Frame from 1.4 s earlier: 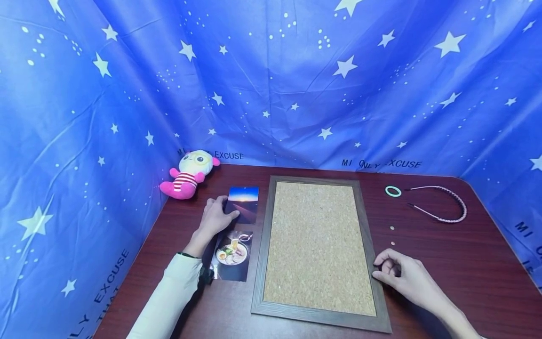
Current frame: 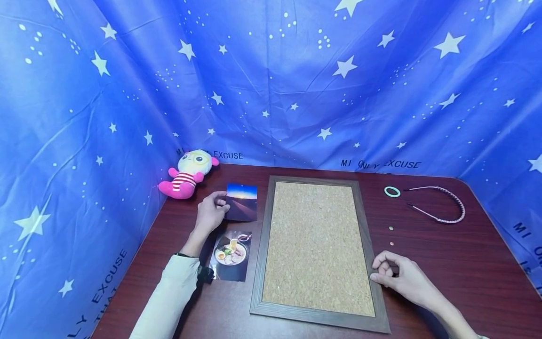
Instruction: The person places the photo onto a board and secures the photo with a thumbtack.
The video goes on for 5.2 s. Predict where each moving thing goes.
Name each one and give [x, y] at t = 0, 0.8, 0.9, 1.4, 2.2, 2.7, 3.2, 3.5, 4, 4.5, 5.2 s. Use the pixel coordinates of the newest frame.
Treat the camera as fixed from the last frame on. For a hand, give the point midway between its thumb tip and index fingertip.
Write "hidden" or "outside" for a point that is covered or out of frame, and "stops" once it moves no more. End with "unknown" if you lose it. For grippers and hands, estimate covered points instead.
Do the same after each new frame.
sunset landscape photo: [241, 202] [257, 197] [262, 197] [282, 206] [305, 215] [309, 214] stops
left hand: [230, 200] [245, 196] [250, 198] [270, 207] [294, 214] [299, 213] [301, 211] [301, 214] [302, 232] stops
right hand: [378, 273] [378, 274] [378, 274] [379, 274] [378, 274] [378, 274] [378, 273] [378, 274] [378, 274] [378, 274] [399, 249]

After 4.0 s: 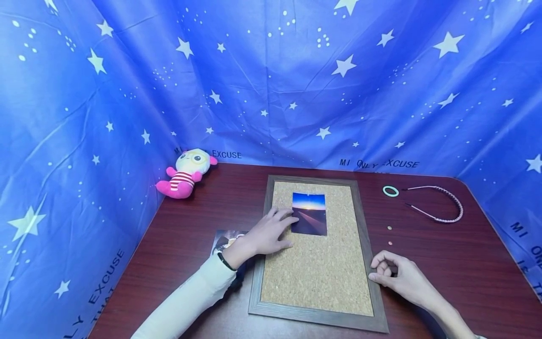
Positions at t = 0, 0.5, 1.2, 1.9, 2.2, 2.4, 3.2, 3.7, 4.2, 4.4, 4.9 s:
red thumbtack: [390, 243] [390, 243] [390, 243] [387, 242] [373, 225] [361, 219] [336, 195] [324, 197] [313, 194] stops
right hand: [377, 273] [376, 274] [398, 248] [393, 243] [381, 228] [368, 221] [341, 197] [330, 197] [319, 192] stops

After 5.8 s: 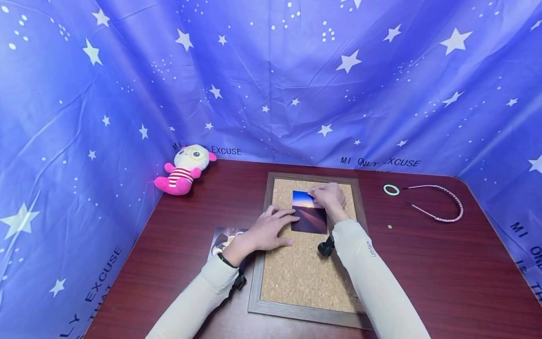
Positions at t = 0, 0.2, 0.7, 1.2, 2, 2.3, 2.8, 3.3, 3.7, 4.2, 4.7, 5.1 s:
ramen bowl photo: [223, 240] [223, 240] [223, 240] [223, 240] [223, 240] [223, 240] [223, 240] [223, 240] [223, 240] [233, 252] [231, 258] [218, 255]
left hand: [301, 231] [301, 231] [300, 232] [300, 232] [301, 231] [300, 230] [290, 229] [253, 232] [234, 247] [224, 246] [219, 248] [202, 243]
right hand: [315, 192] [315, 192] [315, 193] [316, 193] [321, 192] [326, 196] [349, 211] [372, 247] [378, 268] [380, 275] stops

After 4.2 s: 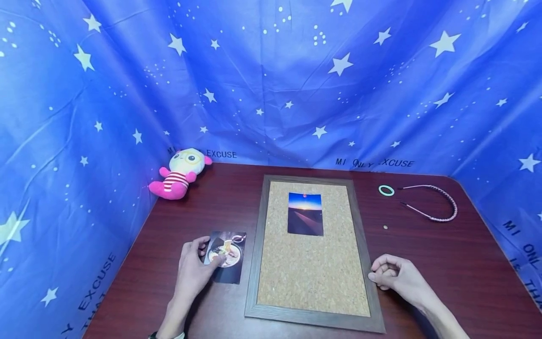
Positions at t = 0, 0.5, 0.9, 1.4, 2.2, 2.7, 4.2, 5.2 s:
ramen bowl photo: [224, 257] [224, 262] [211, 259] [233, 251] [298, 272] [311, 267] stops
left hand: [219, 249] [215, 252] [197, 248] [214, 242] [285, 265] [300, 262] [301, 277] [300, 277]

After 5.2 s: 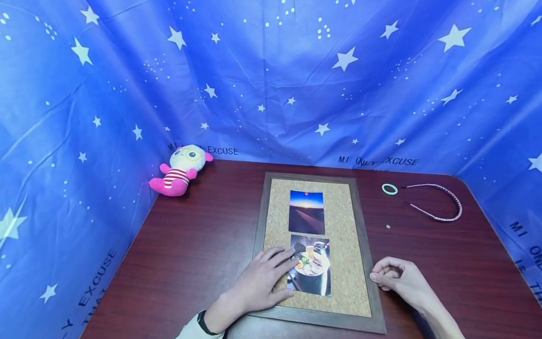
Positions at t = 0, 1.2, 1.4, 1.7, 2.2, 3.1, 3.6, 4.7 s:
green thumbtack: [388, 227] [388, 227] [388, 227] [389, 226] [388, 226] [350, 229] [324, 226] [310, 237]
right hand: [378, 277] [397, 242] [397, 235] [396, 228] [395, 227] [354, 232] [328, 231] [315, 241]

